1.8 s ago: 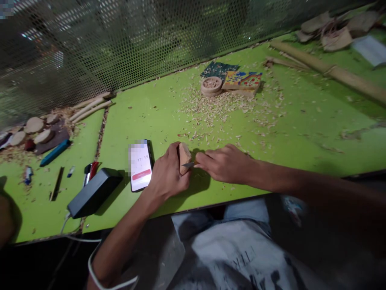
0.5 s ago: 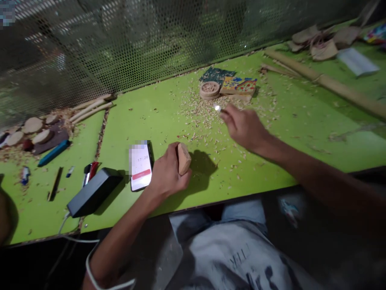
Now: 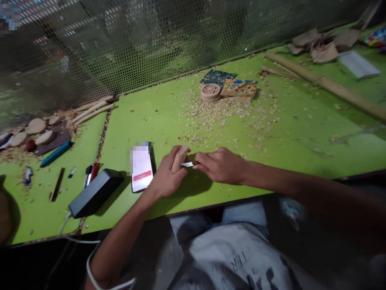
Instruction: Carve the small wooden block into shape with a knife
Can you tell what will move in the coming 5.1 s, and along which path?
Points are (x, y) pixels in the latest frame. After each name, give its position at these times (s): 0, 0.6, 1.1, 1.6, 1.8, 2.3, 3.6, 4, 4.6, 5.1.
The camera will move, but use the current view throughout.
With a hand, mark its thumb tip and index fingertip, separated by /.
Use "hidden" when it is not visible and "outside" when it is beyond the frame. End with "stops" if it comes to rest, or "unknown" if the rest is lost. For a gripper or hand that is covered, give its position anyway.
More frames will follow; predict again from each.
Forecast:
small wooden block: (179, 160) (183, 162) (186, 166) (189, 171) (190, 172) (188, 171) (185, 167) (183, 164) stops
small carving knife: (193, 164) (196, 154) (196, 157) (195, 165) (195, 166) (229, 102) (194, 162) (221, 110) (193, 159) (192, 162)
left hand: (186, 168)/(190, 154) (190, 171)/(198, 154) (193, 171)/(199, 166) (194, 185)/(199, 177) (195, 187)/(201, 180) (195, 183)/(204, 175) (195, 177)/(195, 180) (195, 172)/(198, 160) (196, 169)/(198, 160) (196, 168)/(200, 161)
right hand: (195, 167)/(196, 162) (197, 162)/(197, 156) (200, 161)/(197, 155) (201, 167)/(193, 161) (202, 167)/(194, 161) (224, 113)/(218, 113) (199, 163)/(188, 153) (218, 120)/(213, 116) (195, 162)/(197, 157) (195, 165)/(195, 159)

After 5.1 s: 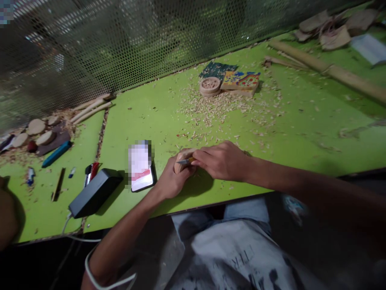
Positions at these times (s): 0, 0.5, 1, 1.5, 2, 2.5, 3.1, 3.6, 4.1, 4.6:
small carving knife: (191, 160) (228, 99) (194, 154) (191, 162) (198, 146) (198, 150) (191, 161) (204, 135) (194, 160) (195, 154)
left hand: (195, 167)/(200, 159) (195, 173)/(199, 159) (192, 168)/(196, 160) (194, 167)/(201, 157) (192, 172)/(197, 164) (191, 169)/(192, 164) (192, 168)/(199, 162) (193, 171)/(196, 164) (192, 169)/(197, 163) (190, 172)/(193, 169)
right hand: (193, 163)/(194, 157) (223, 107)/(222, 114) (198, 159)/(196, 155) (195, 164)/(194, 159) (207, 138)/(207, 140) (199, 155)/(201, 151) (194, 165)/(194, 159) (208, 136)/(208, 135) (196, 162)/(197, 157) (196, 159)/(199, 155)

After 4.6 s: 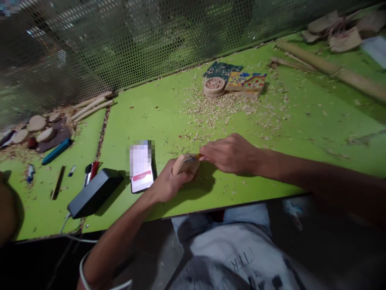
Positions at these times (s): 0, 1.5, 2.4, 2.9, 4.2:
small wooden block: (185, 165) (187, 167) (187, 166) (187, 168) (196, 151)
small carving knife: (198, 156) (215, 118) (195, 168) (216, 110) (220, 127)
left hand: (192, 175)/(195, 171) (196, 177)/(201, 168) (193, 178)/(201, 167) (194, 175)/(198, 168) (198, 144)/(206, 147)
right hand: (199, 162)/(202, 158) (216, 124)/(215, 124) (200, 170)/(199, 163) (217, 122)/(218, 123) (230, 138)/(216, 129)

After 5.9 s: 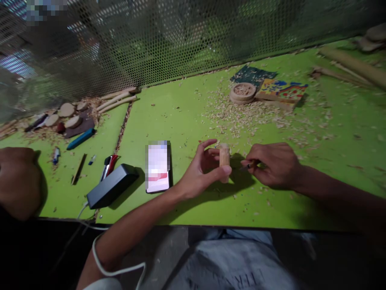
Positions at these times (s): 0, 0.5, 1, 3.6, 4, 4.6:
small wooden block: (224, 161) (222, 159) (219, 155) (218, 161) (220, 164) (215, 162)
small carving knife: (250, 164) (242, 152) (244, 156) (238, 160) (237, 159) (234, 157)
left hand: (233, 169)/(220, 142) (231, 180)/(217, 135) (233, 172)/(213, 134) (233, 178)/(215, 142) (235, 183)/(220, 146) (223, 178)/(219, 147)
right hand: (246, 161)/(249, 165) (242, 157)/(241, 152) (244, 156)/(239, 156) (242, 163)/(236, 158) unknown

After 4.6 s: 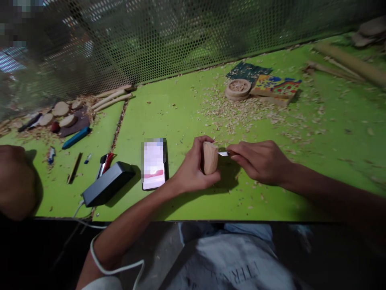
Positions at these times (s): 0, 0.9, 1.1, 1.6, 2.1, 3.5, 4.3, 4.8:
small carving knife: (229, 153) (220, 165) (220, 166) (254, 115) (221, 168) (224, 167) (219, 170) (218, 170)
right hand: (233, 158)/(227, 153) (225, 168)/(224, 165) (225, 168)/(225, 166) (251, 124)/(247, 123) (224, 169)/(224, 166) (227, 169)/(226, 165) (224, 172)/(223, 168) (222, 173)/(223, 170)

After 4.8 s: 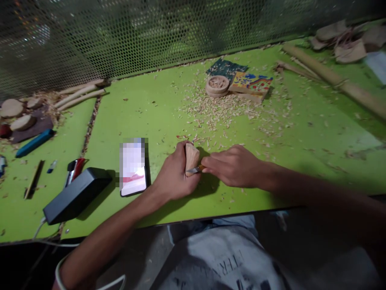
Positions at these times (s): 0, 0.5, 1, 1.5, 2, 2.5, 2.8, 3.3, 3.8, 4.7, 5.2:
small wooden block: (192, 158) (189, 152) (192, 157) (192, 158) (192, 159) (193, 162) (190, 152) (191, 154) (191, 157) (188, 151) (188, 151)
small carving knife: (200, 168) (203, 158) (200, 165) (200, 166) (201, 167) (235, 103) (200, 162) (200, 164) (201, 164) (201, 159) (201, 160)
left hand: (198, 171)/(194, 147) (195, 168)/(192, 143) (198, 170)/(195, 144) (195, 172)/(196, 147) (196, 173)/(196, 147) (195, 174)/(194, 145) (196, 164)/(185, 133) (196, 167)/(188, 139) (194, 170)/(188, 142) (195, 163)/(183, 135) (195, 165)/(182, 137)
right hand: (203, 171)/(205, 168) (209, 157)/(208, 154) (203, 167)/(206, 164) (205, 169)/(207, 166) (205, 170)/(206, 166) (228, 120)/(224, 120) (204, 164)/(206, 161) (204, 167)/(206, 163) (207, 166)/(206, 161) (206, 162)/(208, 158) (206, 163)/(208, 160)

